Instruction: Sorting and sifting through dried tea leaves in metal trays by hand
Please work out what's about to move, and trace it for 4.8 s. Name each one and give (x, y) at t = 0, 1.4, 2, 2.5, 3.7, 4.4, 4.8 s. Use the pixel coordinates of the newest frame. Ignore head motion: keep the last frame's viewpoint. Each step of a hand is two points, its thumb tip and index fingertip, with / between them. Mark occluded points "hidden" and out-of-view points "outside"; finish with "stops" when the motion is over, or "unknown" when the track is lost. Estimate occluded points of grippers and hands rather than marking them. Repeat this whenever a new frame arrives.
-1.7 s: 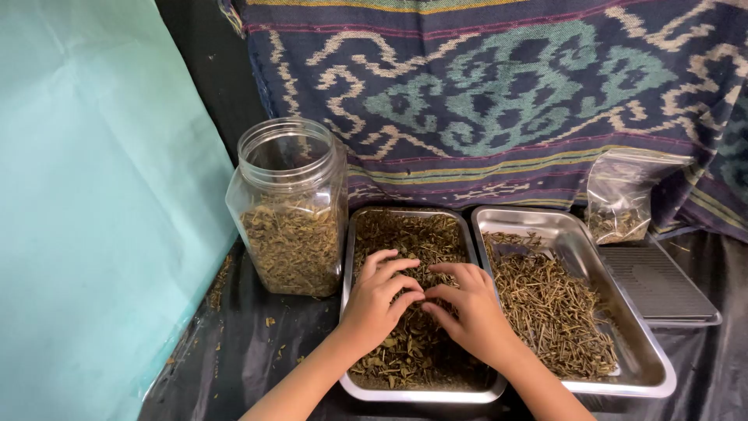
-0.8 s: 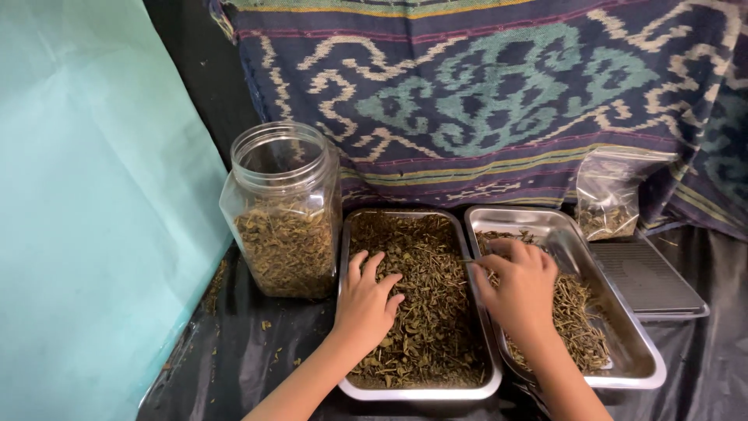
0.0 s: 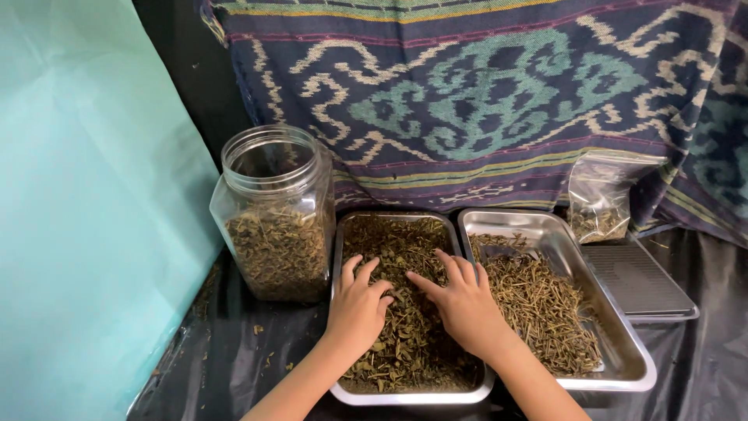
left hand: (389, 298)/(388, 288) (401, 297)/(401, 292) (407, 301)/(406, 292) (406, 299)/(405, 292) (400, 296)/(398, 287) (403, 303)/(403, 301) (404, 301)/(402, 300)
right hand: (438, 294)/(410, 271) (422, 295)/(422, 286) (418, 302)/(416, 293) (421, 300)/(419, 288) (436, 319)/(426, 320) (424, 314)/(429, 313) (434, 296)/(433, 297)

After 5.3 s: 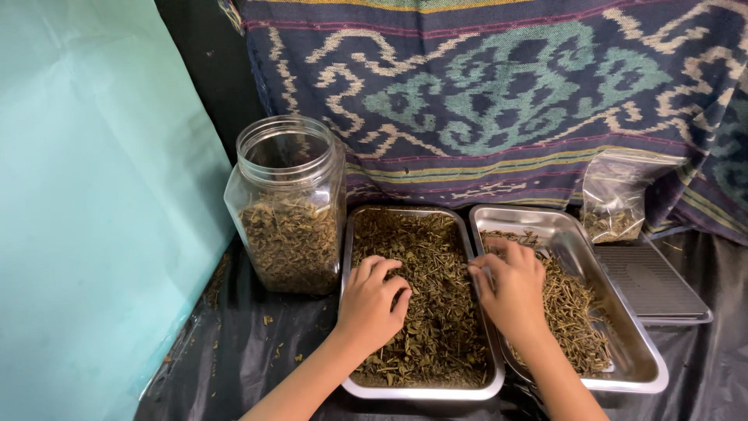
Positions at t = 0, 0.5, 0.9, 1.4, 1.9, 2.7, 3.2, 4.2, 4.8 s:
left hand: (408, 291)/(405, 287) (397, 294)/(403, 266) (395, 285)/(408, 269) (376, 283)/(393, 258) (382, 277)/(395, 263) (399, 284)/(397, 274) (409, 284)/(405, 267) (419, 293)/(418, 286) (420, 295)/(417, 287)
right hand: (476, 273)/(473, 268) (478, 283)/(483, 250) (439, 312)/(429, 278) (439, 272)/(427, 257) (412, 261)/(405, 254) (434, 274)/(429, 266) (428, 284)/(426, 279) (428, 296)/(428, 290) (429, 296)/(420, 288)

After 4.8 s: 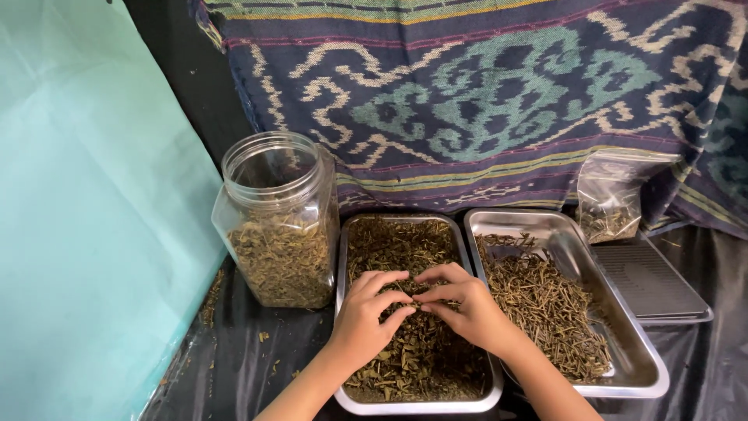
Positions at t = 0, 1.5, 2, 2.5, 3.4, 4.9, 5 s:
left hand: (413, 309)/(410, 300) (328, 185)/(319, 173) (404, 288)/(404, 284) (382, 276)/(392, 277) (385, 278)/(395, 279) (409, 290)/(408, 282) (409, 291)/(408, 283)
right hand: (422, 309)/(413, 301) (419, 298)/(431, 279) (424, 309)/(429, 298) (392, 354)/(393, 330) (399, 326)/(401, 318) (428, 291)/(427, 283) (426, 293)/(429, 288)

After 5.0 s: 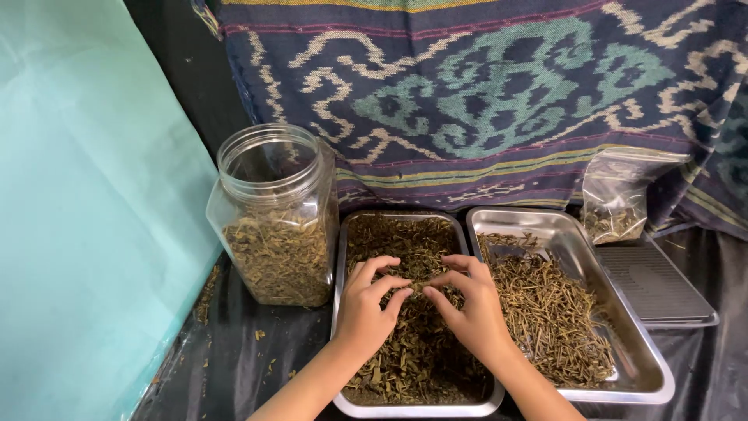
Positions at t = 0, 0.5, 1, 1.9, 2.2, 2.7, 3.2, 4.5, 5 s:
dried tea leaf: (418, 287) (420, 280) (422, 282) (426, 287) (358, 197) (278, 168) hidden hidden hidden
left hand: (410, 289)/(409, 281) (408, 284)/(407, 272) (409, 284)/(412, 274) (422, 295)/(419, 288) (355, 198)/(332, 186) (254, 156)/(259, 152) (377, 221)/(372, 212) (405, 295)/(400, 279) (412, 297)/(411, 288)
right hand: (428, 292)/(430, 286) (433, 284)/(431, 278) (435, 284)/(429, 276) (432, 285)/(421, 286) (422, 293)/(416, 288) (415, 305)/(413, 296) (404, 322)/(406, 301) (422, 296)/(415, 294) (425, 296)/(424, 294)

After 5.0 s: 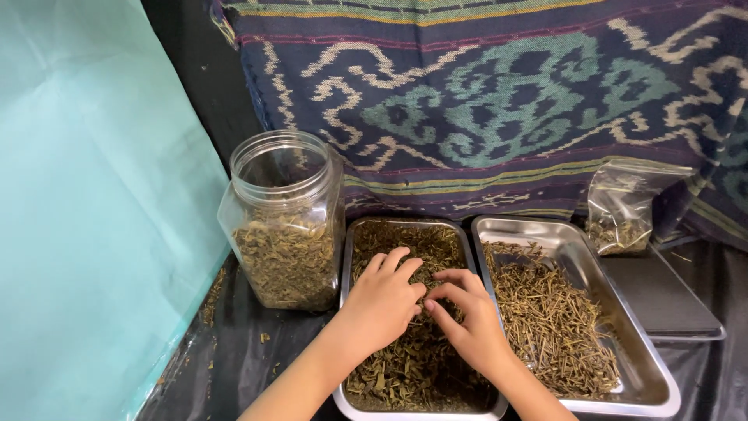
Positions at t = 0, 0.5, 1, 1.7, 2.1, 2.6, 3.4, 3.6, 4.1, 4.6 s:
small dried tea leaf: (422, 299) (421, 299) (421, 301) (307, 187) (276, 174) hidden hidden hidden hidden hidden
left hand: (416, 305)/(415, 295) (415, 307)/(410, 291) (417, 307)/(411, 287) (304, 190)/(299, 186) (266, 178)/(267, 173) (322, 194)/(313, 185) (401, 362)/(402, 360) (397, 353)/(402, 355) (414, 300)/(405, 304) (431, 318)/(426, 304)
right hand: (429, 304)/(428, 302) (430, 304)/(428, 302) (430, 305)/(429, 304) (534, 304)/(532, 301) (497, 294)/(510, 282) (493, 294)/(507, 282) (500, 292)/(504, 285) (498, 299)/(504, 283) (489, 283)/(494, 270) (439, 308)/(436, 293)

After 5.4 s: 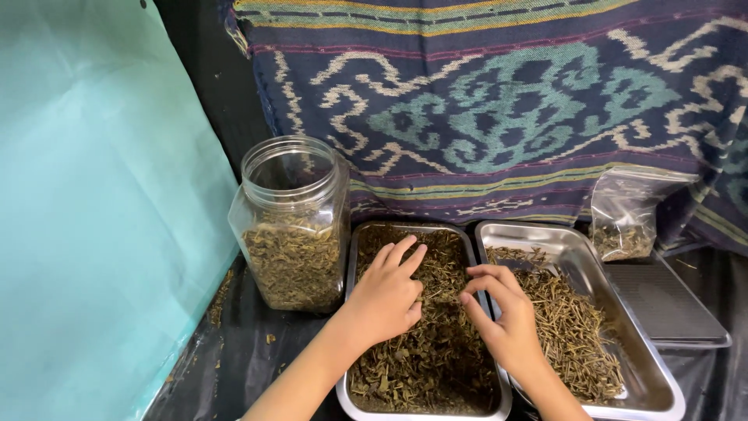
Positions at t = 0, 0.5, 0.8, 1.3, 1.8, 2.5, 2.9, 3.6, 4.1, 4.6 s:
curled dried tea leaf sprig: (426, 276) (418, 253) (328, 189) (278, 172) (284, 174) hidden hidden hidden hidden hidden
left hand: (417, 302)/(406, 304) (414, 256)/(411, 248) (321, 188)/(320, 185) (268, 173)/(268, 172) (277, 176)/(271, 159) (287, 181)/(291, 166) (411, 273)/(397, 254) (395, 343)/(399, 333) (408, 282)/(424, 255) (425, 264)/(434, 260)
right hand: (464, 295)/(463, 297) (508, 290)/(521, 289) (480, 296)/(498, 288) (458, 307)/(469, 294) (456, 310)/(468, 297) (446, 315)/(453, 285) (421, 356)/(426, 303) (445, 354)/(425, 297) (451, 304)/(444, 278) (430, 323)/(426, 292)

